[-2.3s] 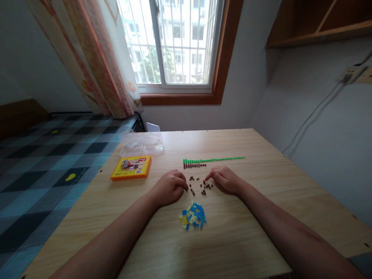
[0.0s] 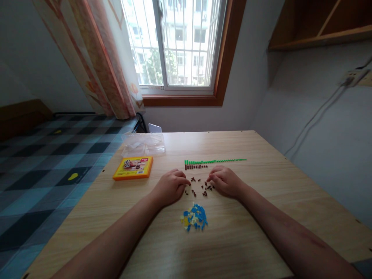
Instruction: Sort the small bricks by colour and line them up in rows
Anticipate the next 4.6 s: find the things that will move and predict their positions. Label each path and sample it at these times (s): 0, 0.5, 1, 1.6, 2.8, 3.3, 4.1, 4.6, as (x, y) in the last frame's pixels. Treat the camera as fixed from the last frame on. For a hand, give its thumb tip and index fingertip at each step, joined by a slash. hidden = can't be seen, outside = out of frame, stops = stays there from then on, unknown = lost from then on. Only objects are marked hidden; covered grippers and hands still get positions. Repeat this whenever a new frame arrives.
left hand: (184, 183)/(191, 187) (189, 191)/(199, 187) (191, 191)/(201, 188) (191, 193)/(201, 190) (197, 194)/(204, 190) (194, 186)/(199, 185) (185, 188)/(192, 189) (185, 189)/(194, 188)
right hand: (209, 176)/(208, 185) (206, 182)/(206, 185) (206, 182)/(206, 185) (206, 180)/(206, 183) (207, 181)/(204, 181) (204, 184)/(203, 185) (214, 187)/(210, 189) (212, 189)/(207, 190)

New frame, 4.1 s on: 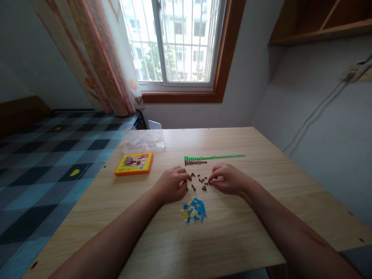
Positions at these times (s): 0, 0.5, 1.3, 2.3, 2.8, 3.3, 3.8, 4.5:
left hand: (185, 183)/(191, 184) (184, 184)/(194, 183) (199, 194)/(206, 185) (193, 187)/(199, 185) (201, 194)/(208, 185) (190, 178)/(196, 177) (185, 169)/(182, 180) (186, 184)/(192, 185)
right hand: (213, 182)/(209, 184) (211, 183)/(206, 185) (216, 181)/(209, 184) (212, 176)/(209, 177) (213, 179)/(210, 182) (214, 182)/(211, 184) (207, 189)/(203, 189) (207, 179)/(203, 181)

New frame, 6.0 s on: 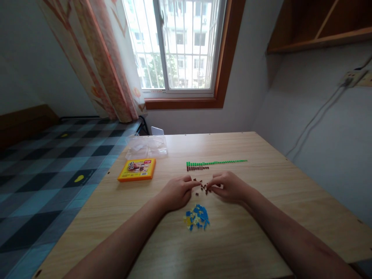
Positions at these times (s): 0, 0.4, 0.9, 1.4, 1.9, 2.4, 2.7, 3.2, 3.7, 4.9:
small brown brick: hidden hidden hidden (201, 181) (201, 182) (212, 176) (213, 172) (213, 168) stops
left hand: (190, 190)/(201, 186) (189, 189)/(193, 190) (188, 186)/(182, 190) (194, 189)/(186, 193) (193, 195)/(199, 197) (187, 182)/(190, 185) (187, 181)/(190, 184) (185, 180)/(188, 182) (186, 181)/(188, 184) (191, 176)/(190, 179)
right hand: (212, 188)/(207, 191) (214, 181)/(211, 183) (214, 182)/(211, 184) (213, 181)/(210, 183) (206, 183)/(203, 186) (213, 177)/(214, 179) (214, 173)/(213, 175) (214, 168)/(213, 172) (213, 168)/(211, 170) (213, 169)/(209, 169)

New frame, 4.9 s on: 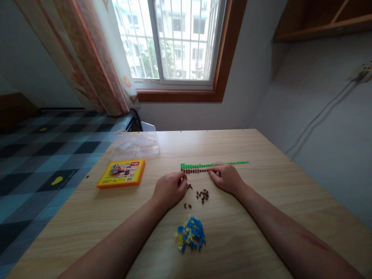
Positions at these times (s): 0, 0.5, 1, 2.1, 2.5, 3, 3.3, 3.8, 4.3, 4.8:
small brown brick: (191, 188) (191, 188) (191, 188) (194, 186) (194, 185) (195, 186) (204, 183) (209, 171) stops
left hand: (185, 181)/(185, 184) (185, 181)/(186, 183) (185, 181)/(185, 183) (185, 184)/(191, 185) (186, 185)/(192, 186) (189, 181)/(190, 183) stops
right hand: (211, 172)/(206, 172) (210, 171)/(206, 171) (210, 171)/(206, 172) (199, 190)/(197, 193) (200, 187)/(199, 190) (201, 190)/(196, 190) (208, 184)/(207, 189) (213, 170)/(209, 172) stops

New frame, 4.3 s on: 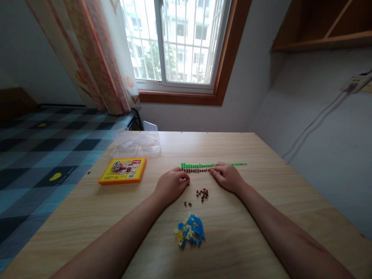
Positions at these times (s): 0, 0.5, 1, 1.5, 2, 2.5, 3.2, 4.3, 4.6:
small brown brick: hidden (187, 181) (186, 180) (186, 177) (191, 181) (194, 182) (204, 183) (210, 171) (210, 171)
right hand: (211, 171)/(208, 172) (211, 171)/(207, 172) (212, 169)/(210, 173) (205, 179)/(201, 181) (200, 184)/(195, 184) (199, 185)/(196, 186) (208, 183)/(206, 185) (212, 171)/(209, 171) (212, 171)/(209, 171)

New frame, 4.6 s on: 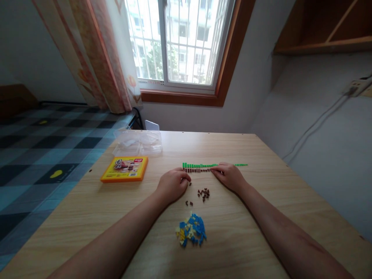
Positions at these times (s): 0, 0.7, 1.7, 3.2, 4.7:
small brown brick: (190, 184) (194, 184) (202, 181) (213, 170) (213, 170)
right hand: (213, 171)/(210, 171) (204, 183)/(199, 184) (205, 179)/(204, 182) (215, 170)/(212, 170) (214, 169)/(211, 170)

